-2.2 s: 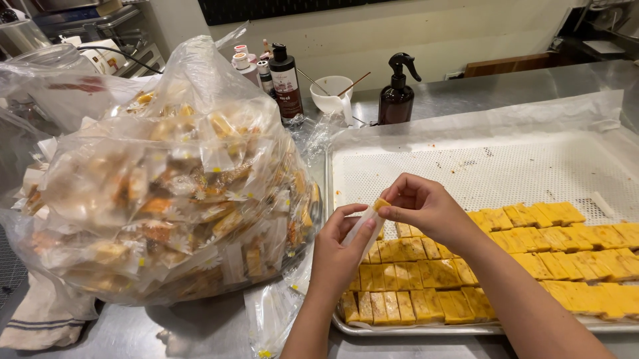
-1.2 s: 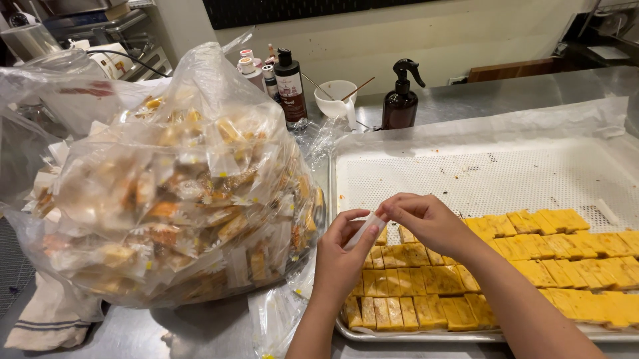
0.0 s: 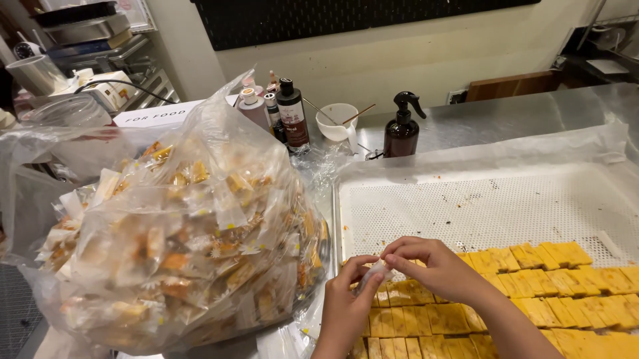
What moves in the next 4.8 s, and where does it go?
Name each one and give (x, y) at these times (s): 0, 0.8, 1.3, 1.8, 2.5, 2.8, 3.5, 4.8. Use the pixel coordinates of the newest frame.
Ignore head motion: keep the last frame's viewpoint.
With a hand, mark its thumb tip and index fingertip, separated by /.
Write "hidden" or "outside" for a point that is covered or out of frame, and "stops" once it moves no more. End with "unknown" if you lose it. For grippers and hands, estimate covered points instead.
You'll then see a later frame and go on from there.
large clear plastic bag of wrapped snacks: (180, 234) (180, 234) (180, 234) (194, 236) (196, 234) (194, 229) (185, 251) (180, 234)
yellow snack bar: (373, 275) (380, 273) (193, 268) hidden hidden hidden hidden hidden
small clear wrapper: (373, 274) (382, 270) (199, 260) hidden hidden hidden hidden hidden
left hand: (381, 276)/(381, 263) (387, 282)/(383, 265) (216, 259)/(199, 255) (87, 143)/(92, 143) (192, 184)/(173, 167) (91, 79)/(97, 94) outside outside/(271, 350)
right hand: (387, 260)/(384, 277) (396, 260)/(390, 252) (388, 267)/(383, 258) (388, 264)/(383, 255) (390, 268)/(384, 258) (387, 264)/(383, 257) (388, 267)/(384, 260) (403, 263)/(383, 258)

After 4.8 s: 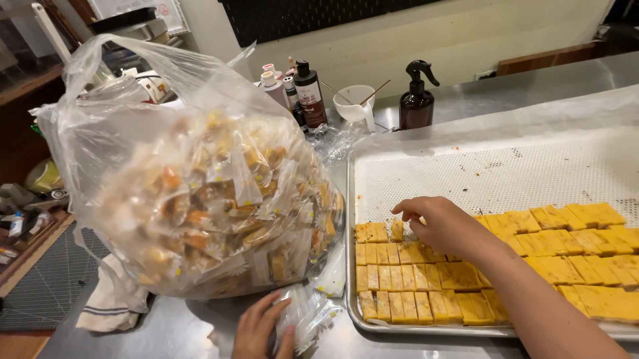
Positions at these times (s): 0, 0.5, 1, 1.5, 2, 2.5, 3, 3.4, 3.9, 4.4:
small clear wrapper: hidden hidden (306, 310) (353, 258) (396, 220) (388, 239) (387, 235) (384, 232) (387, 235) (382, 222)
left hand: (291, 327)/(287, 300) (281, 327)/(297, 296) (302, 330)/(296, 327) (353, 252)/(345, 241) (397, 228)/(393, 214) (380, 220)/(387, 219) (380, 221)/(387, 221) (388, 224)/(387, 226) (386, 223)/(389, 220) (381, 223)/(381, 219)
right hand: (414, 220)/(394, 217) (407, 218)/(398, 214) (409, 216)/(405, 212) (406, 192)/(398, 191) (402, 199)/(397, 192) (390, 218)/(384, 212) (391, 216)/(384, 207) (391, 214)/(383, 209) (393, 219)/(389, 212) (390, 225)/(388, 231)

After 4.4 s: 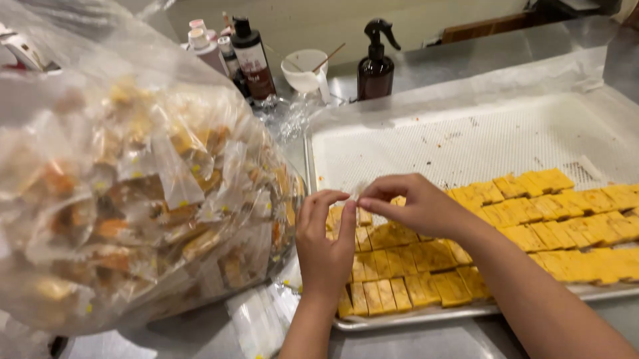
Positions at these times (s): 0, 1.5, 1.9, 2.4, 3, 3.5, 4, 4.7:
yellow snack bar: (364, 214) (364, 214) (364, 214) (369, 213) (367, 170) (368, 176) (367, 175) (363, 186)
left hand: (351, 204)/(349, 199) (353, 203)/(345, 204) (350, 200)/(342, 200) (350, 203)/(350, 192) (349, 202)/(347, 191) (354, 204)/(350, 196) (352, 203)/(350, 197) (336, 198)/(339, 198)
right hand: (360, 205)/(357, 211) (365, 185)/(350, 196) (386, 210)/(366, 200) (385, 215)/(369, 206) (371, 178)/(368, 153) (377, 166)/(364, 164) (373, 169)/(369, 161) (367, 192)/(363, 175)

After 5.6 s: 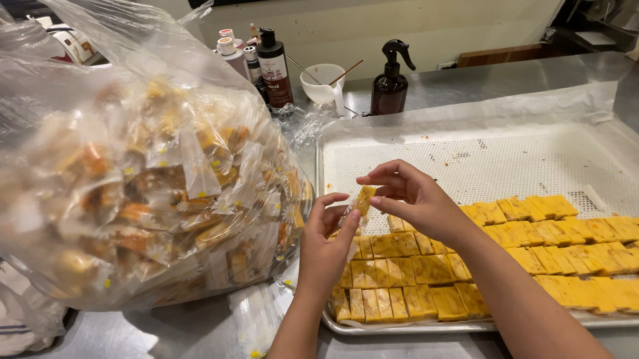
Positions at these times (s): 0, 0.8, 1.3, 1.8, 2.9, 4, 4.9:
yellow snack bar: (363, 201) (356, 212) (347, 221) (352, 215) (362, 203) outside hidden
small clear wrapper: (348, 217) (349, 218) (350, 217) (356, 210) (362, 203) outside hidden
left hand: (359, 214)/(349, 198) (363, 217)/(352, 198) (366, 217)/(359, 205) (361, 210)/(355, 198) (360, 217)/(353, 206) outside outside
right hand: (370, 202)/(366, 176) (365, 205)/(367, 215) (360, 214)/(356, 228) (368, 203)/(357, 212) (378, 183)/(369, 198) (376, 198)/(373, 202) (372, 203)/(369, 208)

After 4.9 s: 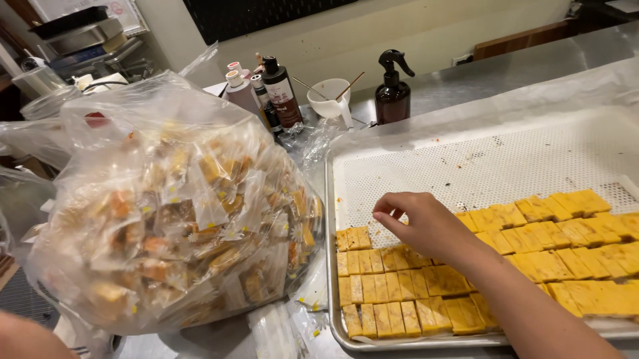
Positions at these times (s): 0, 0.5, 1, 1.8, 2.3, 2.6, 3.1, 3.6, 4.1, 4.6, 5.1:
small clear wrapper: hidden hidden (282, 328) (305, 299) (382, 228) (371, 225) (379, 232) (378, 231) (375, 229) stops
left hand: (21, 279)/(44, 260) (270, 352)/(270, 330) (279, 355)/(274, 327) (295, 306)/(287, 292) (375, 233)/(371, 230) (365, 230)/(366, 228) (371, 227)/(381, 228) (373, 229)/(380, 226) (378, 230)/(379, 230) (373, 227)/(375, 225) (370, 225)/(373, 223)
right hand: (378, 216)/(376, 221) (379, 218)/(376, 221) (375, 223)/(374, 225) (374, 207)/(370, 210) (380, 203)/(374, 201) (373, 211)/(370, 211) (375, 216)/(370, 212) (374, 218)/(374, 218) (374, 219)/(372, 220) (374, 217)/(370, 216) (377, 216)/(370, 212)

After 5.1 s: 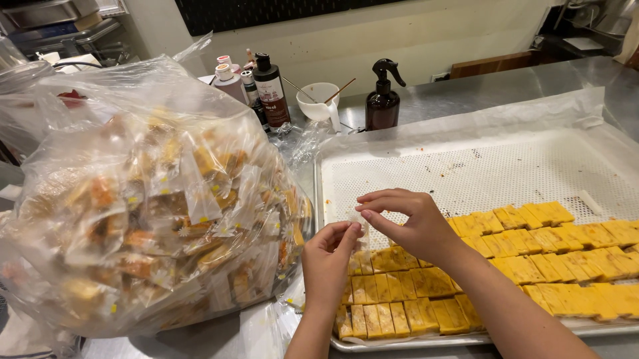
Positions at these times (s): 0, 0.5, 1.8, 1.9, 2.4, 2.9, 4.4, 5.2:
yellow snack bar: (393, 236) (393, 236) (393, 236) (393, 236) (393, 236) (393, 232) (380, 197) (375, 202)
right hand: (366, 216)/(359, 213) (364, 217)/(369, 230) (371, 203)/(365, 214) (376, 201)/(376, 206) (389, 222)/(394, 211) (387, 235)/(392, 235) (385, 191)/(383, 192) (382, 199)/(374, 190)

